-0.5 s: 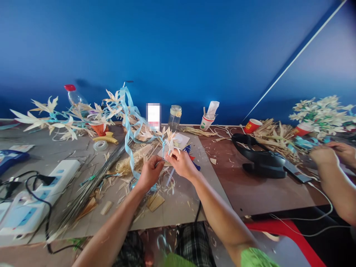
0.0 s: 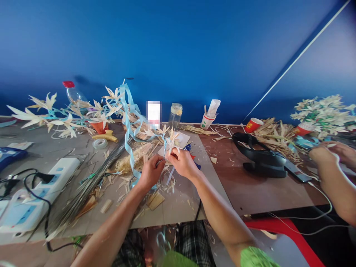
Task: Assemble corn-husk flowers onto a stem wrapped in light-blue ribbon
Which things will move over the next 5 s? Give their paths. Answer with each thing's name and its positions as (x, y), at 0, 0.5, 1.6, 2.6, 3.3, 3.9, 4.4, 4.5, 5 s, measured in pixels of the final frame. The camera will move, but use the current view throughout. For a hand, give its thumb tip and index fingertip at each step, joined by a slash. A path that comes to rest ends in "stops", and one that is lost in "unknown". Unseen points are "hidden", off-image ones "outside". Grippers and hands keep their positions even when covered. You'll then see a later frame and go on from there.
ribbon-wrapped stem with corn-husk flowers: (164, 142) (164, 142) (149, 141) (147, 142) (150, 141) stops
left hand: (164, 162)/(165, 163) (164, 161)/(164, 164) (159, 155)/(160, 156) (159, 154)/(162, 152) (162, 156)/(166, 153) (161, 154)/(160, 156) stops
right hand: (167, 156)/(174, 161) (167, 154)/(169, 158) (162, 157)/(164, 156) (160, 161)/(157, 157) (161, 158)/(162, 159) (162, 158)/(164, 158) (162, 158)/(164, 158) stops

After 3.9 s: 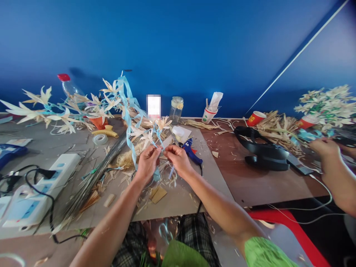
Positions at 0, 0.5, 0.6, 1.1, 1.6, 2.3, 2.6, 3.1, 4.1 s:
ribbon-wrapped stem with corn-husk flowers: (154, 136) (153, 136) (152, 136) (151, 137) (152, 138) (149, 138) (148, 138) stops
right hand: (163, 152)/(165, 153) (163, 152)/(165, 152) (164, 152)/(166, 152) (166, 151)/(168, 151) (166, 153)/(167, 151) (163, 153)/(166, 149) (163, 153)/(165, 149) (162, 153)/(163, 150) (185, 157)/(192, 152)

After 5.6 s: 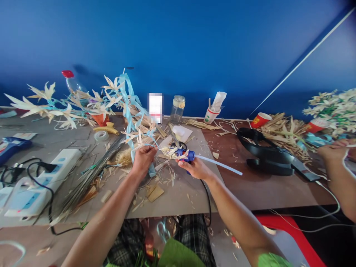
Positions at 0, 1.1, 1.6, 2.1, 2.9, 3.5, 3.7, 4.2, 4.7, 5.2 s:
ribbon-wrapped stem with corn-husk flowers: (145, 136) (146, 137) (145, 137) (146, 136) (145, 137) (144, 135) (145, 136) (151, 136) (153, 137) (156, 139)
left hand: (158, 148)/(156, 153) (158, 148)/(155, 154) (158, 148)/(156, 153) (157, 148)/(155, 153) (158, 148)/(156, 152) (156, 147)/(154, 153) (157, 147)/(154, 154) (162, 150)/(156, 157) (165, 154)/(156, 160) (166, 157)/(161, 162)
right hand: (178, 162)/(178, 165) (176, 163)/(180, 166) (175, 164)/(177, 165) (177, 164)/(181, 167) (195, 154)/(196, 148) (155, 147)/(157, 153) (158, 146)/(159, 150) (158, 149)/(157, 146) (161, 154)/(156, 148) (163, 151)/(160, 149)

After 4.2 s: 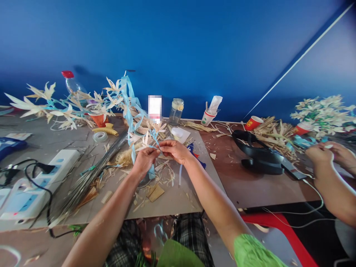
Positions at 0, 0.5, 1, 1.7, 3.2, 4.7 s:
ribbon-wrapped stem with corn-husk flowers: (152, 137) (154, 138) (157, 140) (164, 140) (162, 136) (166, 135)
left hand: (163, 151)/(157, 158) (166, 155)/(157, 160) (167, 157)/(161, 162) (166, 159)/(167, 156) (169, 154)/(164, 155) (168, 154)/(165, 153)
right hand: (159, 150)/(158, 146) (162, 154)/(157, 149) (164, 152)/(160, 150) (164, 151)/(166, 152) (164, 147)/(164, 150) (163, 147)/(166, 145)

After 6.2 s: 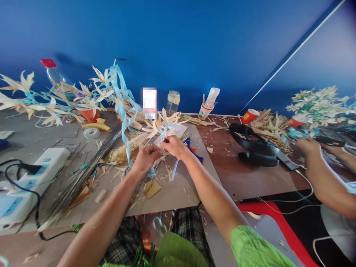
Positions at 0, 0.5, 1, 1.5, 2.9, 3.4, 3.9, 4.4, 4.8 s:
ribbon-wrapped stem with corn-husk flowers: (163, 130) (160, 130) (165, 131) (164, 131) (155, 128) (146, 126) (140, 126) (145, 125) (153, 128)
small corn-husk flower: hidden hidden hidden hidden (169, 125) (163, 143) (164, 132) (171, 136) (177, 142)
left hand: (164, 152)/(161, 153) (162, 148)/(160, 151) (166, 153)/(163, 154) (163, 151)/(161, 152) (158, 147)/(155, 149) (153, 143)/(150, 147) (151, 142)/(149, 142) (155, 145)/(153, 147) (157, 150)/(157, 151)
right hand: (159, 144)/(164, 147) (160, 140)/(161, 141) (157, 146)/(164, 147) (161, 145)/(160, 144) (159, 140)/(162, 143) (153, 143)/(154, 145) (153, 145)/(152, 148) (178, 123)/(171, 131) (178, 124)/(177, 131)

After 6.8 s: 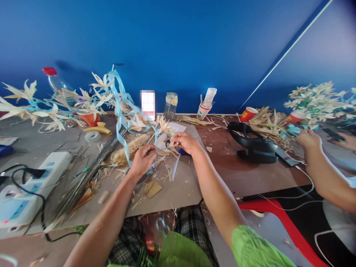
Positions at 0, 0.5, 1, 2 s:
ribbon-wrapped stem with corn-husk flowers: (154, 130) (154, 129) (141, 132) (141, 133)
left hand: (156, 153)/(157, 155) (157, 152)/(156, 154) (151, 143)/(149, 144) (156, 144)/(153, 142)
right hand: (170, 139)/(173, 139) (187, 123)/(180, 131) (160, 143)/(160, 149) (157, 141)/(157, 148)

